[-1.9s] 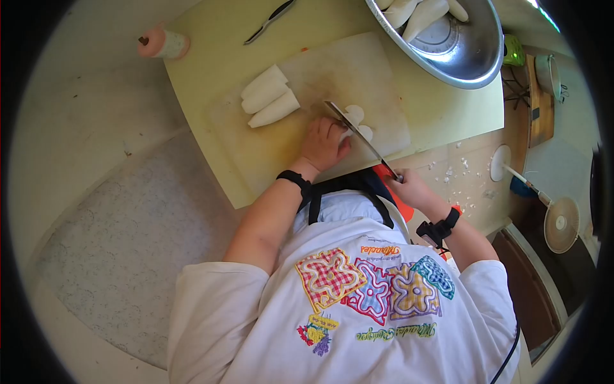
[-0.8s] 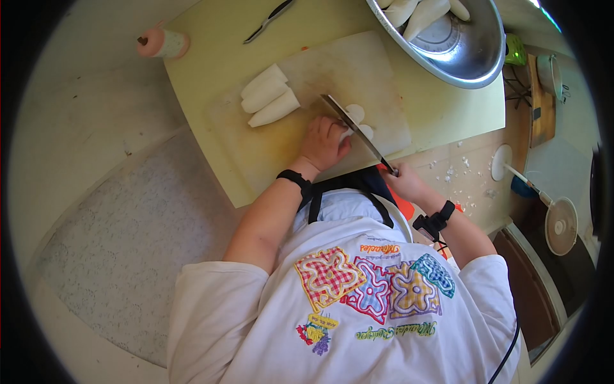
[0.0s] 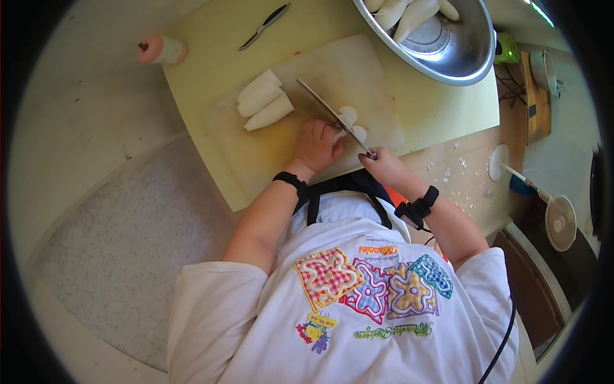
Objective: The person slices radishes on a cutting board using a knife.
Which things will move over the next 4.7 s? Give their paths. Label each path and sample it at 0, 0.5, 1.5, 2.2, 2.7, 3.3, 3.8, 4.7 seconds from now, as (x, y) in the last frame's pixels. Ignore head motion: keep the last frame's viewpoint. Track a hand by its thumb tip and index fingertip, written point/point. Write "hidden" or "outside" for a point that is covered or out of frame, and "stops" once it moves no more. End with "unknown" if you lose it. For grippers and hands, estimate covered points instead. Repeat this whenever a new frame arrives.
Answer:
kitchen knife: (338, 120) (337, 117) (356, 120) (349, 131) (347, 132) (351, 138) (365, 150) (347, 131)
right hand: (360, 157)/(368, 166) (357, 155)/(370, 166) (376, 157)/(392, 171) (377, 163)/(387, 181) (375, 163)/(386, 182) (379, 170)/(386, 186) (392, 181)/(401, 200) (372, 162)/(385, 181)

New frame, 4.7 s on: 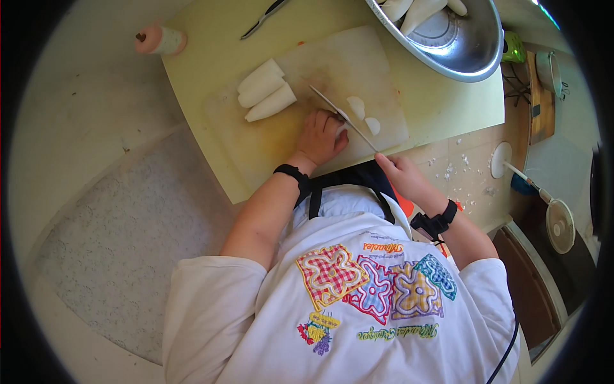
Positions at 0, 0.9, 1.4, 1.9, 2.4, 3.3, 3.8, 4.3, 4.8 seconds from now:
kitchen knife: (350, 124) (348, 121) (349, 122) (364, 141) (372, 149) (354, 131) (357, 138) (357, 133) (357, 128)
left hand: (342, 132)/(342, 122) (342, 132)/(338, 122) (342, 131)/(338, 124) (342, 130)/(337, 123) (342, 131)/(335, 126) (343, 131)/(337, 123) (345, 135)/(344, 119) (353, 123)/(350, 106) (342, 132)/(334, 126)
right hand: (376, 156)/(388, 176) (375, 153)/(387, 175) (375, 153)/(387, 178) (387, 175)/(393, 195) (395, 182)/(404, 202) (374, 161)/(380, 175) (375, 164)/(372, 161) (370, 165)/(371, 168) (381, 155)/(383, 175)

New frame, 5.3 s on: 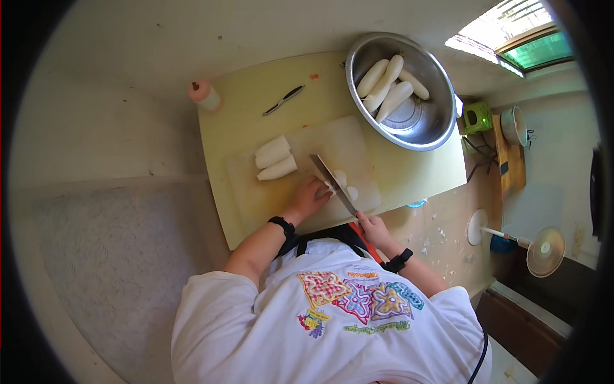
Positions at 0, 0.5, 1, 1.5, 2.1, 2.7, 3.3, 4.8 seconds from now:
kitchen knife: (340, 191) (339, 192) (335, 195) (336, 195) (338, 196) (347, 208) (343, 203) (337, 194)
right hand: (357, 211)/(360, 232) (357, 213)/(360, 232) (354, 216)/(357, 229) (353, 217)/(359, 232) (357, 217)/(363, 234) (367, 229)/(373, 246) (364, 224)/(369, 243) (357, 215)/(363, 234)

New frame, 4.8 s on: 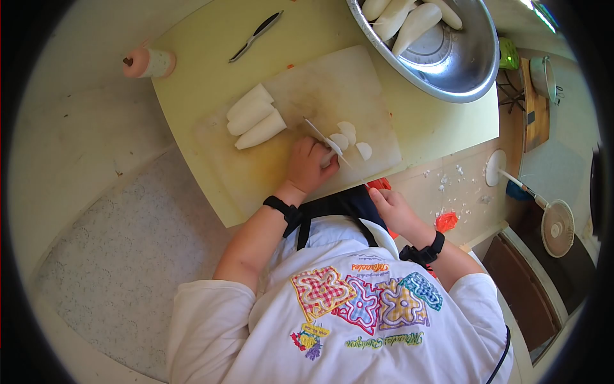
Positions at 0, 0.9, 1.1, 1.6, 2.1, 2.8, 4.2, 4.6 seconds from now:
kitchen knife: (342, 158) (342, 158) (341, 157) (340, 155) (329, 140) (326, 141) (343, 154) (340, 155)

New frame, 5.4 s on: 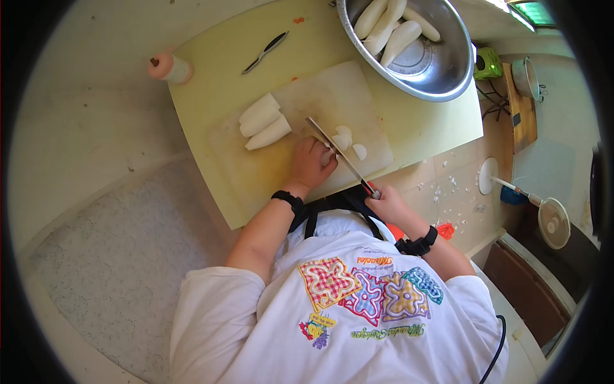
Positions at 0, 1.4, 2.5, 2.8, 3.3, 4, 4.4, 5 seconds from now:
kitchen knife: (344, 159) (334, 145) (341, 154) (354, 169) (351, 166) (344, 157) (345, 161) (354, 170)
right hand: (367, 201)/(371, 204) (358, 185)/(360, 186) (365, 192)/(367, 194) (375, 209)/(380, 213) (373, 205)/(378, 210) (368, 196)/(373, 202) (368, 200)/(373, 205) (375, 209)/(380, 213)

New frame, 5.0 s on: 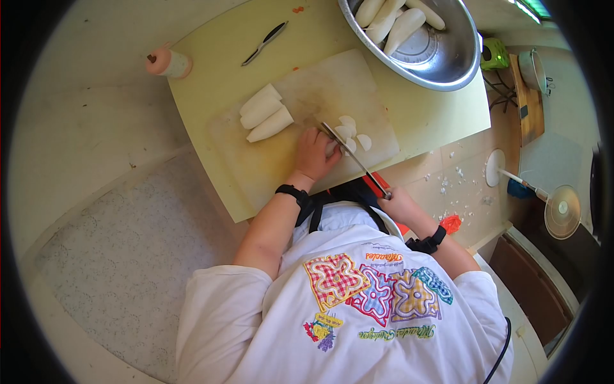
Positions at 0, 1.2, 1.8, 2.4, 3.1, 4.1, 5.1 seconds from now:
kitchen knife: (358, 161) (378, 176) (392, 164) (392, 182) (371, 162) (356, 160) (350, 157)
half-moon radish slice: (351, 145) (351, 145) (351, 145) (359, 142) (366, 127) stops
right hand: (379, 201)/(384, 206) (402, 215)/(409, 224) (412, 201)/(421, 211) (414, 212)/(421, 216) (394, 200)/(400, 204) (376, 200)/(384, 204) (369, 196)/(377, 200)

